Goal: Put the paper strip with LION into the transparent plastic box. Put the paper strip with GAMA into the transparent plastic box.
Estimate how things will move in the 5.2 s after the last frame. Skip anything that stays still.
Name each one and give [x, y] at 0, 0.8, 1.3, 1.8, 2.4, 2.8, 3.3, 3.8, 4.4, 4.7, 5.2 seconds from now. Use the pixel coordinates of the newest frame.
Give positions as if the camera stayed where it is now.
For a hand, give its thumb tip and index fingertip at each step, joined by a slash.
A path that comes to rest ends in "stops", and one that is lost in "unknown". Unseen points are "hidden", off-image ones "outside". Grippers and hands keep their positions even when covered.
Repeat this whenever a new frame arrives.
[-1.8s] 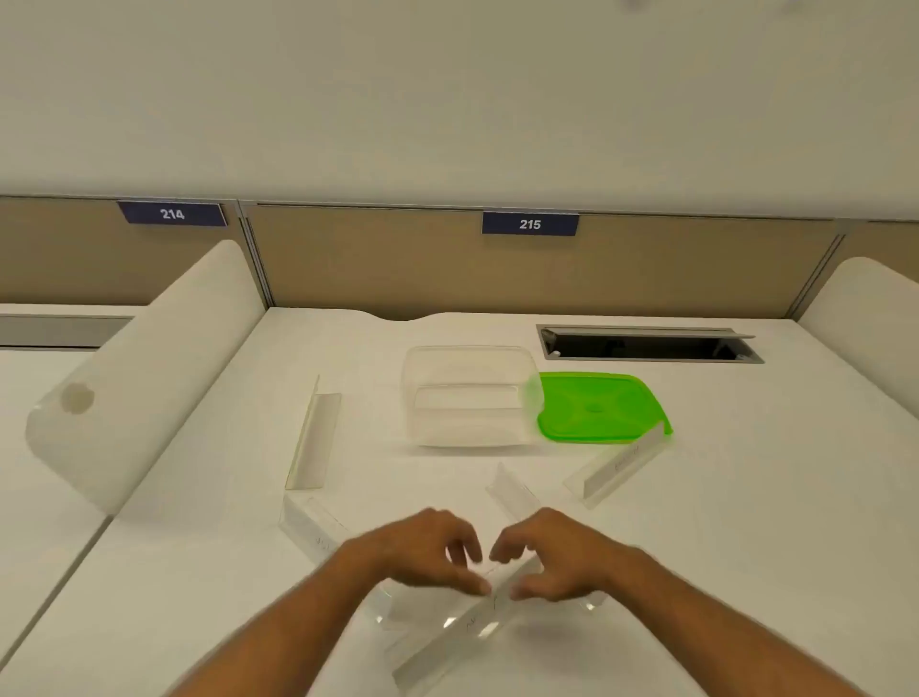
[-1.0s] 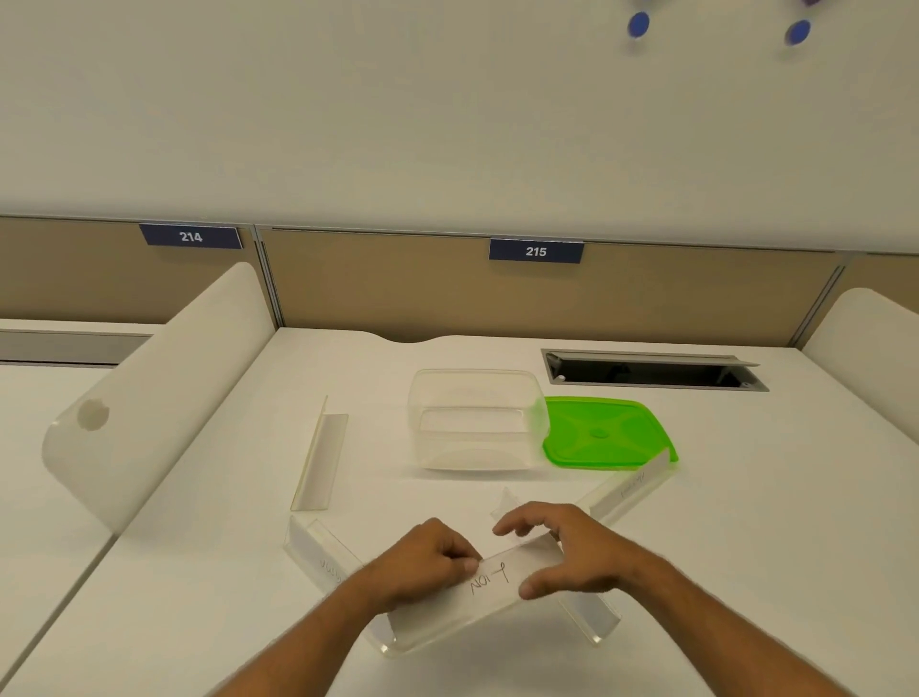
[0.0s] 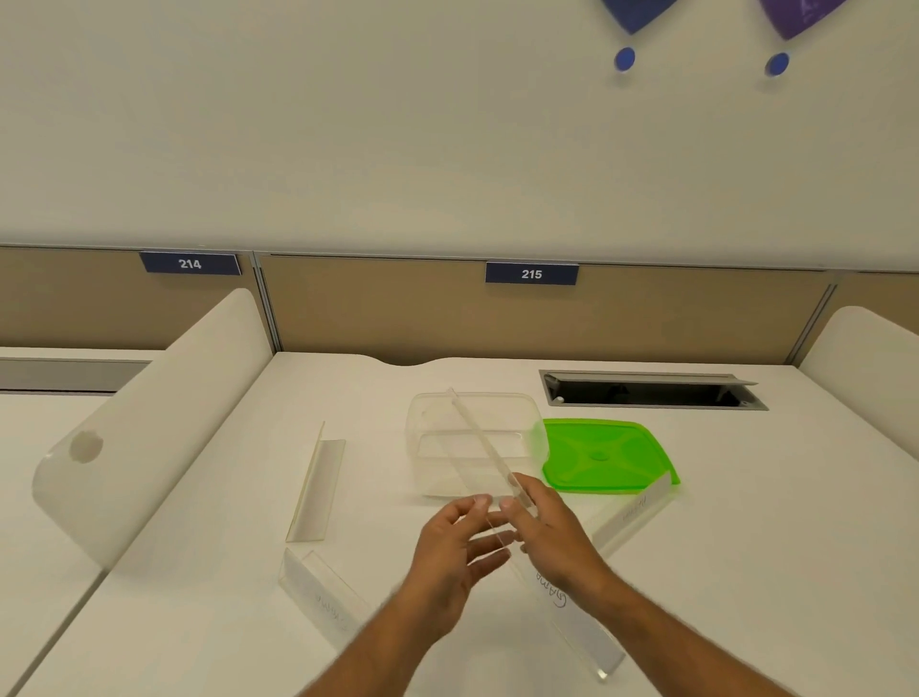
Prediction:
LION paper strip in clear holder: [485, 453] [500, 507] [498, 441] [483, 414] [473, 439] stops
GAMA paper strip in clear holder: [564, 609] [564, 609] [564, 609] [564, 609] [564, 609] [564, 609] [564, 609] [564, 609] [564, 609] [564, 609] [569, 554]
left hand: [488, 501]/[496, 507] [444, 489]/[469, 488] [472, 450]/[467, 420] [451, 420]/[453, 395] [436, 439]/[435, 425] [435, 445]/[439, 432] [461, 429]/[454, 412] [486, 430]/[466, 384] [526, 516]/[516, 463] [536, 551]/[541, 516] [523, 553]/[531, 559]
right hand: [502, 497]/[500, 473] [539, 515]/[525, 437] [527, 464]/[525, 419] [510, 415]/[506, 392] [502, 442]/[505, 429] [503, 448]/[503, 434] [487, 427]/[489, 407] [499, 425]/[530, 384] [546, 505]/[579, 454] [550, 566]/[570, 524] [566, 574]/[561, 576]

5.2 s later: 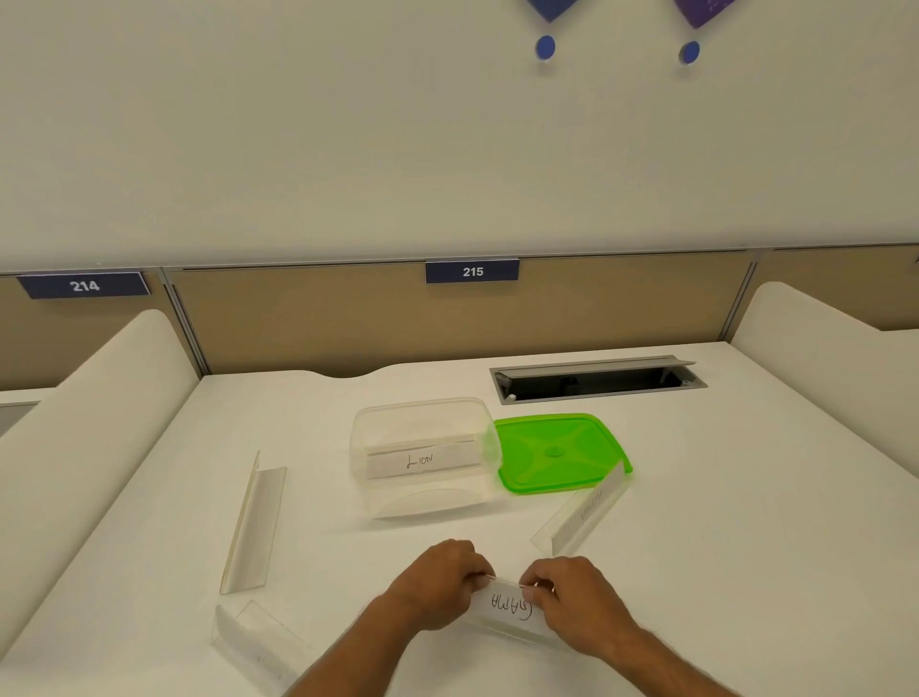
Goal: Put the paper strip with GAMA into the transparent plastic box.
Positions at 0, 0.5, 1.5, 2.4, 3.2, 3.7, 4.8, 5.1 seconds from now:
GAMA paper strip in clear holder: [511, 606] [502, 585] [522, 517] [454, 455] [436, 487] [435, 497] [422, 492] [418, 491]
left hand: [482, 570]/[491, 574] [466, 542]/[469, 526] [499, 568]/[498, 504] [401, 456]/[414, 421] [385, 478]/[399, 458] [384, 480]/[396, 471] [400, 481]/[376, 423] [367, 512]/[343, 450]
right hand: [527, 587]/[522, 589] [516, 622]/[504, 554] [480, 518]/[506, 506] [481, 452]/[475, 412] [471, 465]/[461, 450] [475, 462]/[465, 461] [431, 478]/[466, 418] [401, 519]/[438, 452]

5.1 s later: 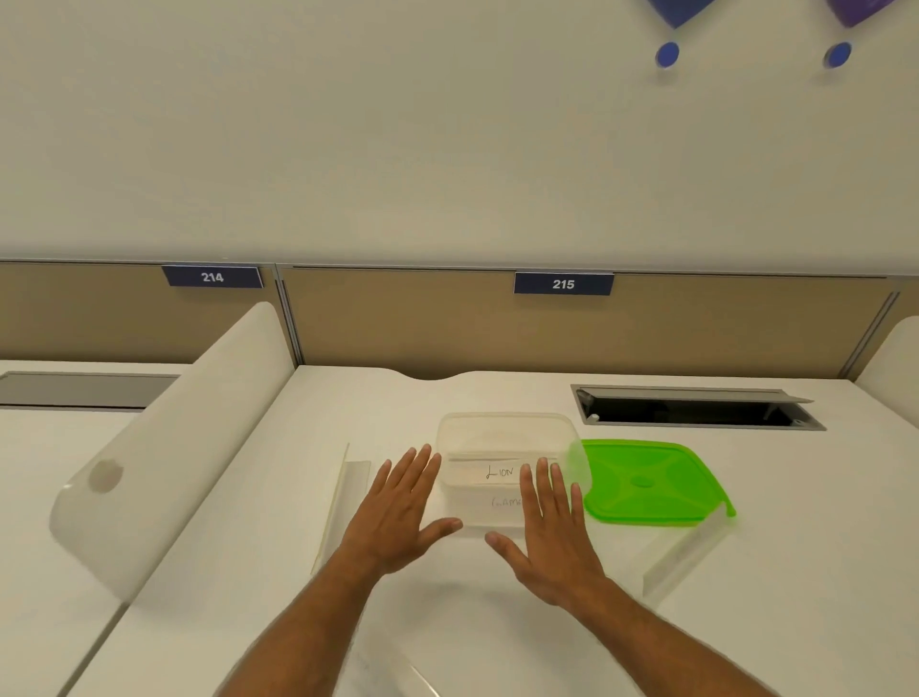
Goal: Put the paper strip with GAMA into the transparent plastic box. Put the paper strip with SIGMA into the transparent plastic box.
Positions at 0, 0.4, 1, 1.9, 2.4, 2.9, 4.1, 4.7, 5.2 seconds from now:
SIGMA paper strip in clear holder: [395, 671] [395, 671] [367, 679] [460, 570] [516, 527] [510, 541] [530, 451] [517, 443] [512, 463]
left hand: [456, 520]/[433, 455] [407, 590]/[401, 553] [378, 619]/[372, 621] [434, 505]/[414, 473] [516, 602]/[492, 506] [478, 565]/[479, 513] [479, 454]/[494, 429] [474, 448]/[487, 431] [463, 459]/[478, 451]
right hand: [490, 533]/[529, 469] [405, 637]/[437, 553] [419, 644]/[414, 644] [460, 619]/[480, 579] [466, 541]/[488, 544] [502, 539]/[547, 486] [564, 466]/[562, 429] [559, 449]/[561, 440] [558, 456]/[552, 451]

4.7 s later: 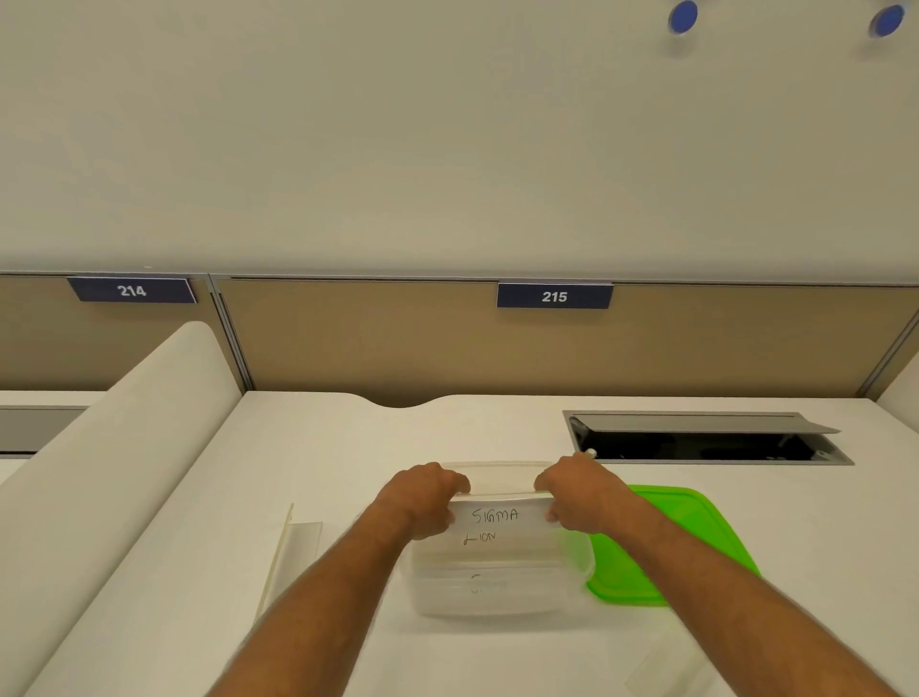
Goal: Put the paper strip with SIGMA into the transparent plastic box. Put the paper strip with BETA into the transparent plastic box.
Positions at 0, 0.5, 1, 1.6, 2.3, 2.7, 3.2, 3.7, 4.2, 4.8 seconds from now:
SIGMA paper strip in clear holder: [500, 514] [494, 533] stops
BETA paper strip in clear holder: [292, 560] [292, 560] [292, 560] [292, 560] [292, 560] [292, 560] [292, 560] [282, 604] [287, 594] [303, 550]
left hand: [447, 511]/[465, 486] [435, 521]/[454, 507] [450, 527]/[451, 505] [480, 524]/[449, 457] [409, 572]/[362, 495] [328, 582]/[277, 512] [285, 593]/[246, 573] [264, 600]/[247, 605] [265, 610]/[259, 618] [264, 571]/[268, 570]
right hand: [553, 510]/[555, 497] [551, 515]/[544, 508] [541, 518]/[535, 505] [503, 529]/[533, 455] [440, 579]/[471, 488] [350, 596]/[373, 498] [290, 581]/[276, 524] [305, 559]/[285, 561] [354, 587]/[334, 593] [326, 571]/[320, 504]

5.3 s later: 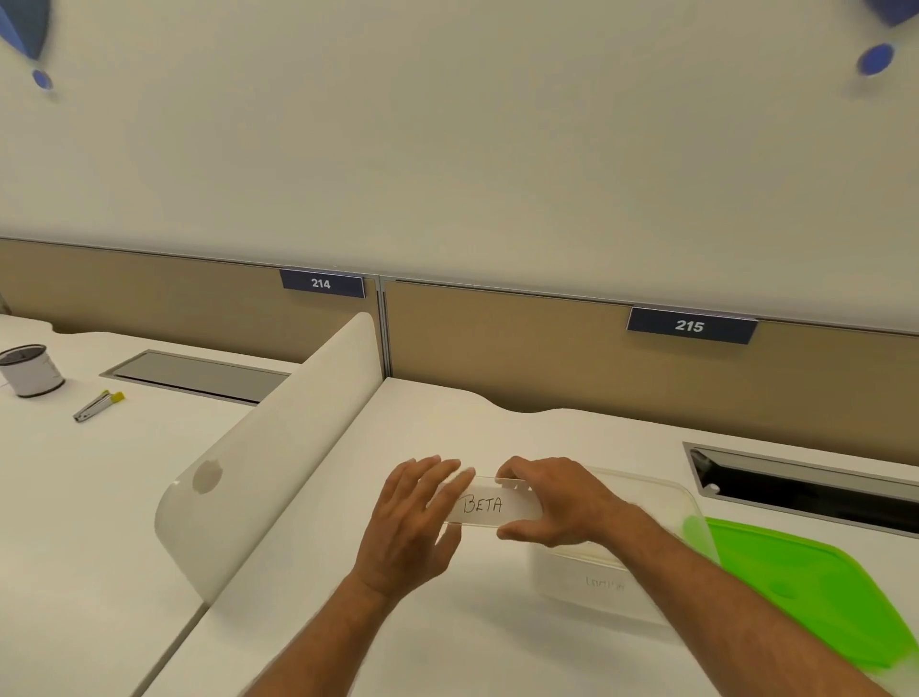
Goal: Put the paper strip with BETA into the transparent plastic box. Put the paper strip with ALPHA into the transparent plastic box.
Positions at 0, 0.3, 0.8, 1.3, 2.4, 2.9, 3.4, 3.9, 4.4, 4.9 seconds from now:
BETA paper strip in clear holder: [485, 503] [536, 503] [615, 510] [623, 549] [614, 573] [616, 588] stops
left hand: [456, 520]/[464, 470] [506, 531]/[503, 470] [580, 529]/[582, 471] [580, 542]/[591, 512] [578, 560]/[585, 538] [632, 529]/[600, 473] [663, 575]/[617, 492] [756, 635]/[699, 538] outside/[778, 609] outside
right hand: [502, 531]/[501, 475] [556, 529]/[555, 476] [637, 542]/[628, 488] [654, 551]/[631, 521] [644, 572]/[624, 546] [645, 536]/[661, 480] [683, 593]/[712, 521] [833, 657]/[857, 578] outside/[874, 641] outside/[842, 696]

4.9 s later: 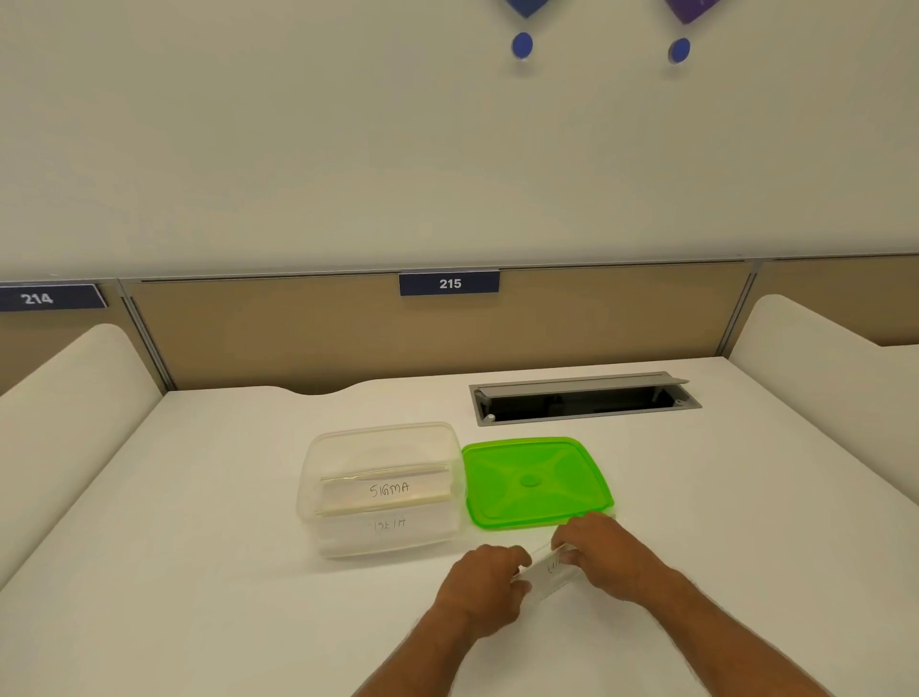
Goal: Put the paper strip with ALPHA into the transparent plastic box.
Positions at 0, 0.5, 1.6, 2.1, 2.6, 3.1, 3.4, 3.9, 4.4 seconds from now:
ALPHA paper strip in clear holder: [547, 571] [560, 550] [506, 520] [454, 527] [373, 503] [342, 466] [338, 477] [340, 486] [343, 493]
left hand: [526, 579]/[525, 557] [511, 539]/[492, 488] [500, 563]/[483, 500] [441, 554]/[442, 490] [376, 526]/[385, 466] [341, 483]/[356, 449] [333, 491]/[356, 465] [331, 509]/[355, 482] [330, 507]/[354, 497]
right hand: [561, 549]/[553, 543] [575, 542]/[570, 548] [542, 505]/[561, 462] [523, 525]/[536, 472] [459, 510]/[475, 465] [435, 470]/[434, 442] [440, 477]/[433, 463] [448, 493]/[444, 483] [445, 491]/[430, 488]

